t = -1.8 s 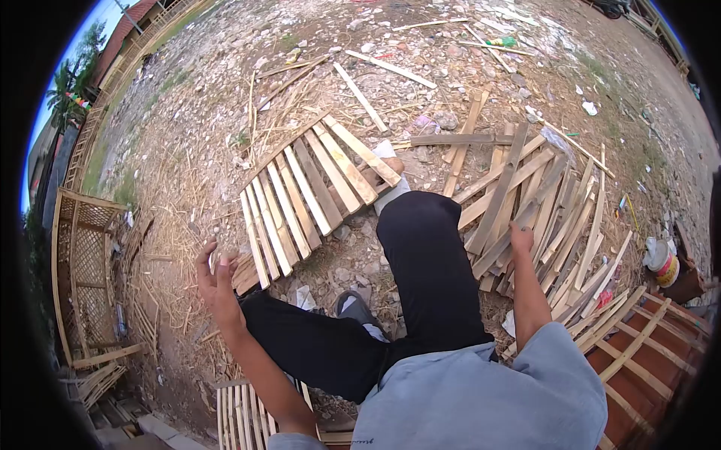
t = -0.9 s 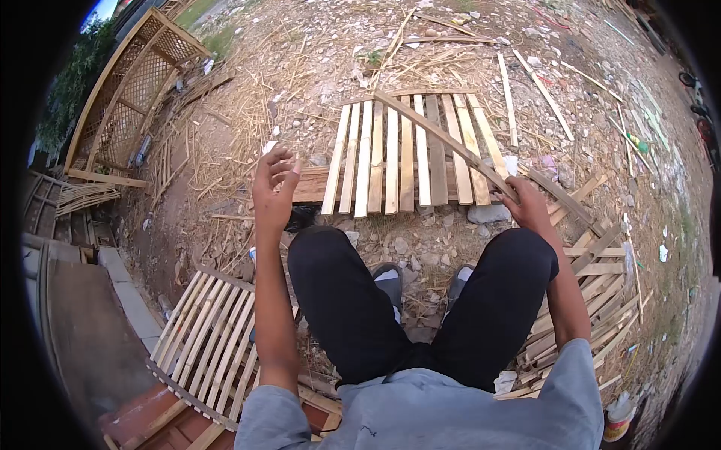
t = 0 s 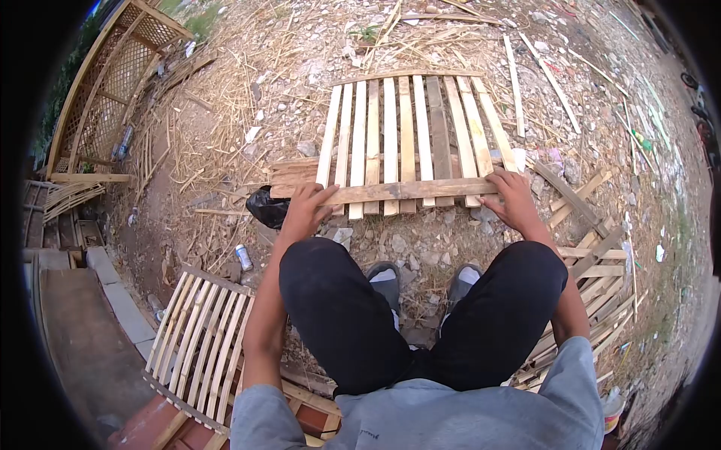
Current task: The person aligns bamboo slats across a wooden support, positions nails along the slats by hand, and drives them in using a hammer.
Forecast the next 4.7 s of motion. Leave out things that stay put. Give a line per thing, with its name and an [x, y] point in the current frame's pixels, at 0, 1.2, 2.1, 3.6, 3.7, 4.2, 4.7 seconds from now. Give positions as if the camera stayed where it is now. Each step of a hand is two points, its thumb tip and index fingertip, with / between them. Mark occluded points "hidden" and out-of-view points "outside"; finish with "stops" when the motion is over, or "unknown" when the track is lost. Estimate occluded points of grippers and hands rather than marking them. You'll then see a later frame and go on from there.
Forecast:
brown wooden slat: [406, 190] [420, 190] [422, 197] stops
left hand: [332, 208]/[336, 186] [322, 210]/[331, 180] [314, 212]/[324, 186] [340, 217]/[321, 187] stops
right hand: [481, 199]/[489, 179] [510, 202]/[508, 178] [518, 205]/[519, 191] [480, 216]/[505, 184] [471, 217]/[496, 183] [466, 210]/[489, 180] [450, 214]/[466, 179]

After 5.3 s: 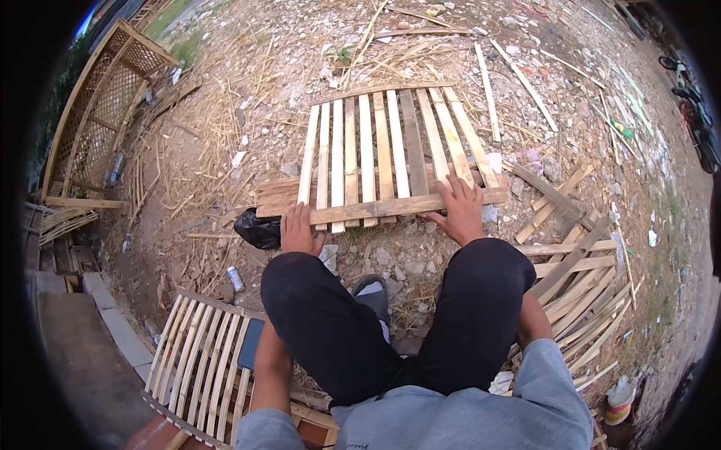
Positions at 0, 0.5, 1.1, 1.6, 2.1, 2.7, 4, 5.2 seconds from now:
left hand: [320, 233]/[305, 205] [321, 234]/[306, 205] [321, 234]/[307, 204] [321, 234]/[307, 205] [321, 233]/[307, 205] [321, 233]/[307, 204] [340, 233]/[320, 199] [351, 227]/[328, 203]
right hand: [425, 217]/[439, 182] [417, 220]/[427, 185] [419, 221]/[428, 185] [419, 221]/[427, 185] [418, 218]/[429, 182] [418, 220]/[424, 188] [413, 225]/[416, 191] [390, 219]/[402, 189]

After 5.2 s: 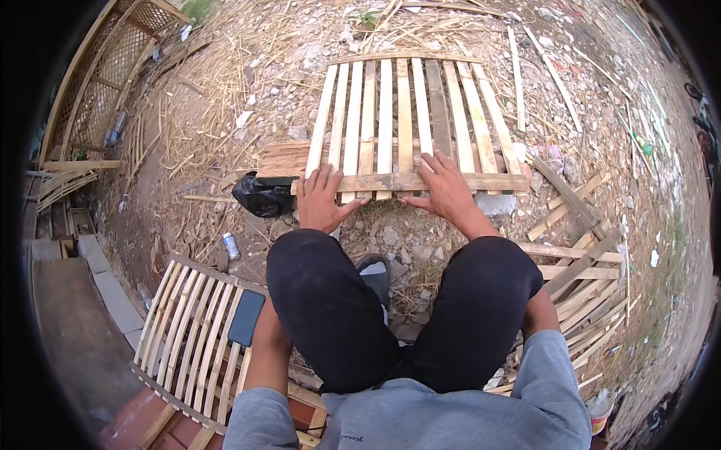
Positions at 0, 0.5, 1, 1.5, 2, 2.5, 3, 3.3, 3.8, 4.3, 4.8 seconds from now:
left hand: [362, 203]/[339, 174] [364, 202]/[337, 173] [365, 201]/[338, 174] [366, 201]/[338, 174] [367, 201]/[338, 174] [365, 203]/[338, 173] [362, 203]/[339, 173] [360, 204]/[338, 173] [346, 208]/[335, 173] [334, 205]/[337, 172] [341, 208]/[335, 172]
right hand: [406, 200]/[421, 168] [405, 200]/[420, 165] [406, 200]/[421, 168] [405, 202]/[418, 164] [386, 201]/[397, 159] [386, 201]/[393, 165] [388, 201]/[389, 169] [388, 202]/[389, 170] [388, 201]/[389, 169] [389, 201]/[389, 168] [389, 194]/[392, 162]

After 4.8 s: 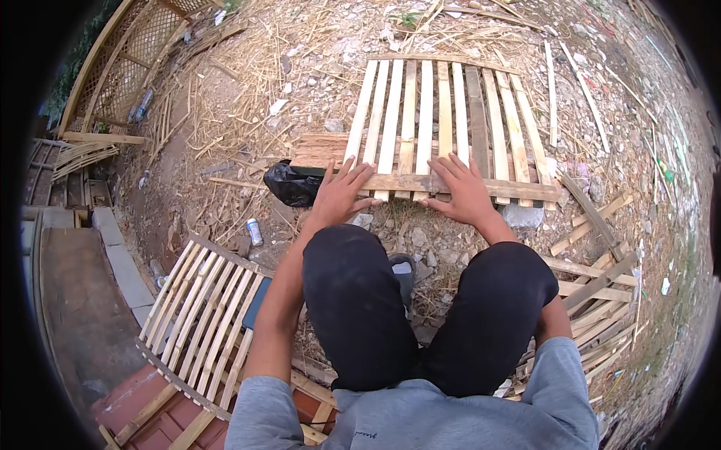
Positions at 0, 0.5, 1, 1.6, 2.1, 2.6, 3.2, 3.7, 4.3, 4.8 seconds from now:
left hand: [376, 205]/[373, 168] [375, 213]/[375, 171] [372, 214]/[377, 179] [352, 201]/[375, 179] [379, 216]/[374, 177] [379, 214]/[373, 177] [400, 213]/[380, 175] [394, 212]/[380, 177] [397, 213]/[384, 178] [388, 215]/[385, 179]
right hand: [427, 196]/[432, 165] [468, 162]/[460, 163] [458, 180]/[458, 176] [448, 198]/[450, 183] [442, 207]/[445, 190] [441, 208]/[444, 190] [440, 209]/[443, 189] [439, 210]/[443, 190] [439, 211]/[443, 187] [441, 210]/[445, 179]

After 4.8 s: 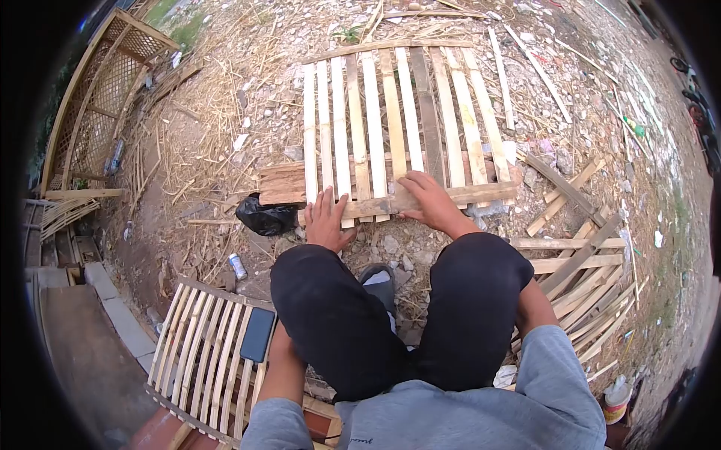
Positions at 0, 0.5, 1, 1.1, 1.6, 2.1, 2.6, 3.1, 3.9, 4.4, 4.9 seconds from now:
right hand: [402, 214]/[400, 184] [403, 203]/[406, 183] [418, 185]/[417, 178] [417, 188]/[417, 179] [471, 180]/[495, 149] [475, 176]/[490, 157] [477, 176]/[489, 167] [455, 181]/[487, 147] [454, 181]/[476, 147] stops

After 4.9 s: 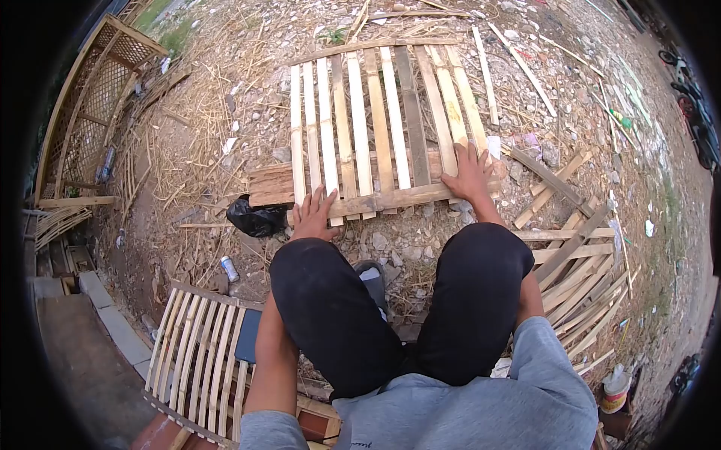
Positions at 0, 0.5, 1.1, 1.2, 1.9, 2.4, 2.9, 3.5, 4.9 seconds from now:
right hand: [443, 177]/[458, 145] [439, 178]/[457, 149] [411, 177]/[432, 142] [412, 178]/[431, 142] [416, 181]/[432, 143] [424, 174]/[436, 152] [431, 176]/[437, 159] [400, 210]/[399, 182] [386, 221]/[371, 189]

